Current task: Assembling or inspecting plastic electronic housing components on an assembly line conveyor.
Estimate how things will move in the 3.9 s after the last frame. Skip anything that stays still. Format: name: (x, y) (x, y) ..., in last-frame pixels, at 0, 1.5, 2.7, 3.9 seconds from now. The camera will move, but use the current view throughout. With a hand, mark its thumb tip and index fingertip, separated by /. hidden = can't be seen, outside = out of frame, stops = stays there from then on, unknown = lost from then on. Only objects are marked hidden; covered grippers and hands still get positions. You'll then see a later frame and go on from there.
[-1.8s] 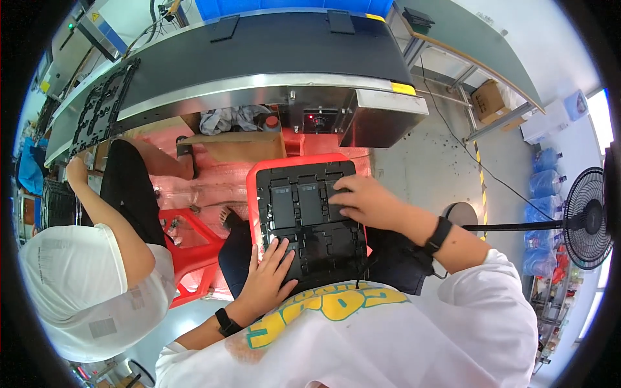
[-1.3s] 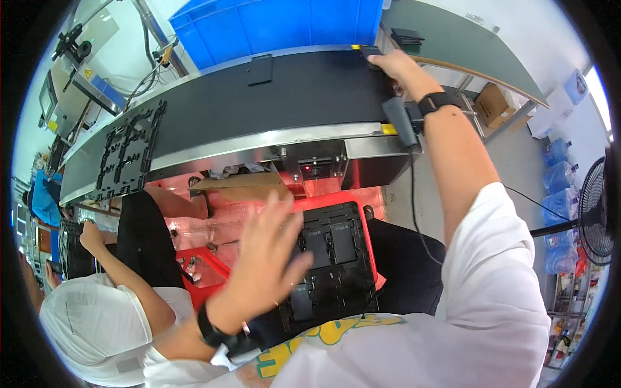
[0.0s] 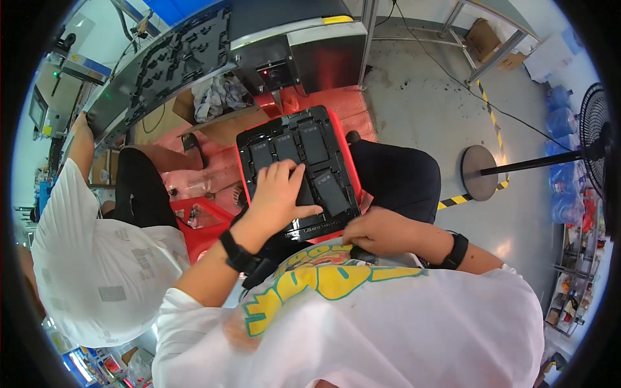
black plastic compartment tray: (180, 60) (284, 178) (298, 172) (292, 173)
left hand: (313, 210)/(301, 165) (228, 152)/(234, 156) (256, 178)/(258, 170) (253, 20)/outside
right hand: (354, 239)/(349, 237) (343, 176)/(343, 184) (340, 177)/(352, 185) (404, 224)/(401, 223)

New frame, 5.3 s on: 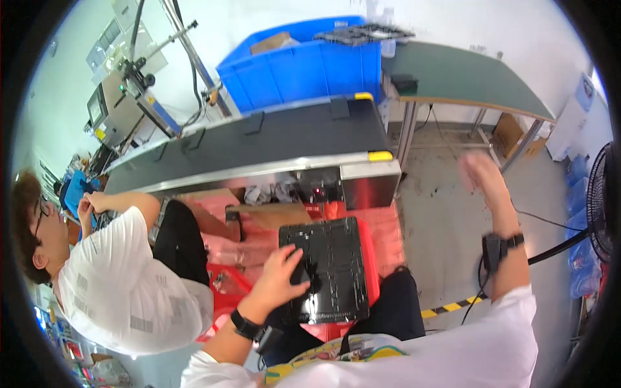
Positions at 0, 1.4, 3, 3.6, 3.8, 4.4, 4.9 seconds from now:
flat black rectangular component: (296, 267) (299, 249) stops
flat black rectangular component: (253, 123) (369, 103) (343, 247) stops
flat black rectangular component: (196, 139) (196, 139) (301, 290) (300, 295) stops
flat black rectangular component: (158, 152) (158, 152) (158, 152) (333, 187) (347, 276) (345, 293) (347, 294)
flat black rectangular component: hidden (171, 144) (171, 144) (245, 124) (271, 119) (345, 110) (348, 176)
left hand: (305, 284)/(300, 250) (303, 268)/(307, 243) (316, 317)/(312, 283) (314, 310)/(302, 283) (314, 307)/(303, 279) (347, 121)/(345, 93) (350, 202)/(352, 154)
right hand: (467, 167)/(461, 165) (367, 92)/(390, 100) (326, 104)/(340, 106) (338, 196)/(359, 202) (352, 281)/(366, 287) (349, 301)/(362, 302) (351, 300)/(364, 298)

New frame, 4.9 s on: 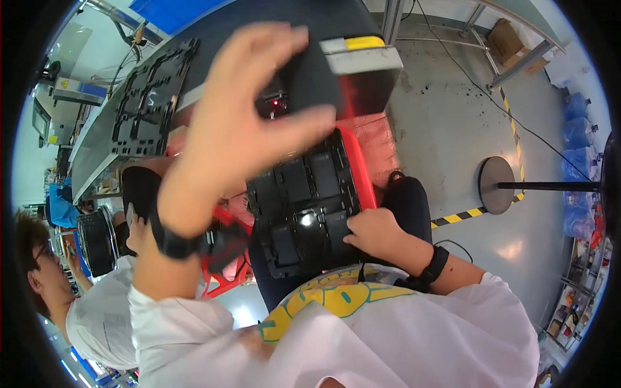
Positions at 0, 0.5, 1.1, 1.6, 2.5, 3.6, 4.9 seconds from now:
black plastic compartment tray: (153, 99) (153, 99) (153, 99) (180, 167) (303, 195) (291, 198) (302, 200)
flat black rectangular component: (309, 82) (310, 238) (309, 242) (309, 242) hidden hidden hidden
left hand: (318, 124)/(309, 46) (319, 252)/(314, 222) (292, 217)/(276, 192) (267, 219)/(256, 191) (257, 213)/(255, 202) (264, 240)/(255, 223) (243, 240)/(234, 223)
right hand: (344, 239)/(359, 232) (330, 223)/(336, 215) (306, 168)/(261, 136) (267, 222)/(237, 192) (444, 270)/(446, 267) (380, 300)/(374, 293) (322, 271)/(322, 269)

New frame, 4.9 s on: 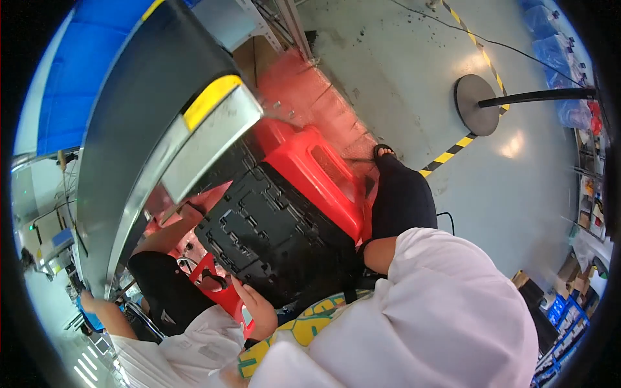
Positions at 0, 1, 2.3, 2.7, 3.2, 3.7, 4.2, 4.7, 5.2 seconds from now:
black plastic compartment tray: (275, 236) (265, 247) stops
flat black rectangular component: hidden (96, 377) (96, 377) (96, 377) (91, 107) (129, 299) (239, 224) (228, 260) (228, 260)
flat black rectangular component: hidden (98, 367) (98, 367) (98, 367) (81, 205) (91, 179) (102, 219) (111, 261) (203, 270)
flat black rectangular component: hidden hidden outside outside outside outside outside outside (49, 260)
left hand: (246, 286)/(232, 274) (268, 288)/(270, 284) (241, 281)/(238, 270) (184, 330)/(178, 317) (97, 179)/(80, 175) (119, 147)/(105, 133) (146, 176)/(103, 164) (177, 209)/(122, 168) (242, 254)/(212, 224)
right hand: (331, 272)/(332, 267) (439, 251)/(444, 244) unknown

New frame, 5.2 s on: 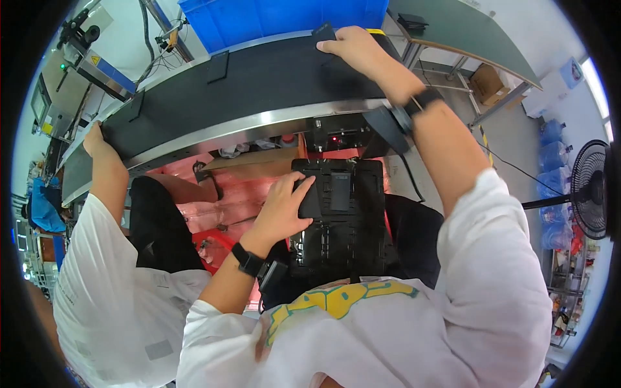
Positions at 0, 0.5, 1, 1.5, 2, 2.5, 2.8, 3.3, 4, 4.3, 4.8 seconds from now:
black plastic compartment tray: hidden hidden hidden (155, 149) (155, 149) (155, 149) (155, 149) (155, 149) (155, 149) (277, 128) (364, 258)
flat black rectangular component: (324, 37) (360, 192) (358, 196) (358, 196) (358, 196) (358, 196) (358, 196) (358, 196) (358, 196) (358, 196) hidden
flat black rectangular component: (218, 66) (218, 66) (218, 66) (352, 48) (350, 222) (342, 249) (346, 250) (346, 250) (346, 250) (346, 250) hidden
flat black rectangular component: (136, 106) (136, 106) (136, 106) (136, 106) (269, 55) (313, 188) (315, 256) (321, 254) (321, 254) (321, 254) hidden
flat black rectangular component: hidden (250, 79) (250, 79) (250, 79) (250, 79) (250, 79) (250, 79) (281, 54) (370, 239) (369, 240) hidden
left hand: (309, 219)/(313, 178) (311, 204)/(308, 180) (334, 223)/(335, 198) (327, 173)/(337, 149) (280, 65)/(278, 42) (313, 214)/(305, 156) (317, 274)/(312, 241) (321, 269)/(318, 243) (202, 149)/(223, 143) (214, 148)/(223, 142) (275, 253)/(276, 240)
right hand: (319, 50)/(338, 56) (357, 197)/(371, 198) (358, 150)/(372, 155) (342, 51)/(359, 48) (355, 232)/(362, 234) (347, 247)/(363, 248) (350, 146)/(367, 166) (277, 57)/(294, 53) (365, 244)/(378, 243) (366, 248)/(381, 239) (385, 210)/(374, 216)

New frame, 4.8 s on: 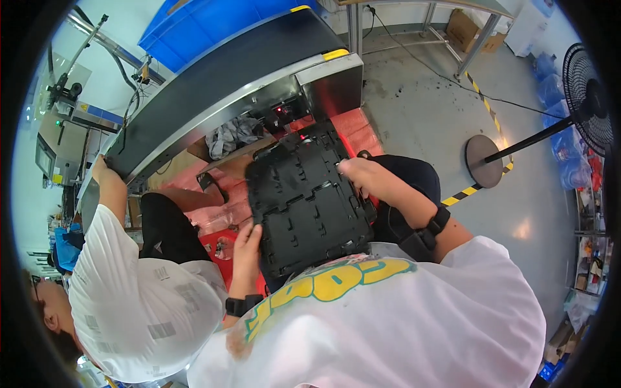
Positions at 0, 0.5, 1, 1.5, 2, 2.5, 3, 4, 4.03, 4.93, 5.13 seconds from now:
black plastic compartment tray: (307, 204) (311, 191) (313, 196) (316, 200) (317, 204) (321, 204) stops
flat black rectangular component: (121, 142) (121, 142) (121, 142) (121, 142) (121, 142) (121, 142) (268, 23) (297, 177) (294, 176) (289, 170) (289, 170)
flat black rectangular component: hidden (103, 159) (103, 159) (103, 159) (103, 159) (103, 159) (103, 159) (258, 182) (262, 185) (270, 181) (270, 181)
flat black rectangular component: hidden hidden hidden (106, 159) (106, 159) (106, 159) (106, 159) (106, 159) (106, 159) (201, 68) (297, 142)
flat black rectangular component: hidden hidden hidden hidden hidden hidden (132, 126) (132, 126) (132, 126) (172, 91) (190, 71)
left hand: (258, 228)/(260, 217) (282, 214)/(286, 212) (284, 217)/(287, 208) (291, 225)/(293, 215) (296, 232)/(294, 219) (297, 231)/(293, 218) (208, 71)/(200, 52) (295, 201)/(270, 160) (297, 203)/(275, 166) (172, 82)/(163, 64) (196, 77)/(191, 62)
right hand: (347, 162)/(344, 174) (347, 171)/(352, 160) (345, 182)/(349, 172) (350, 183)/(357, 170) (355, 191)/(360, 173) (357, 186)/(364, 174) (282, 17)/(300, 9) (312, 181)/(323, 170) (310, 177)/(320, 167) (241, 80)/(260, 78) (316, 156)/(331, 157)

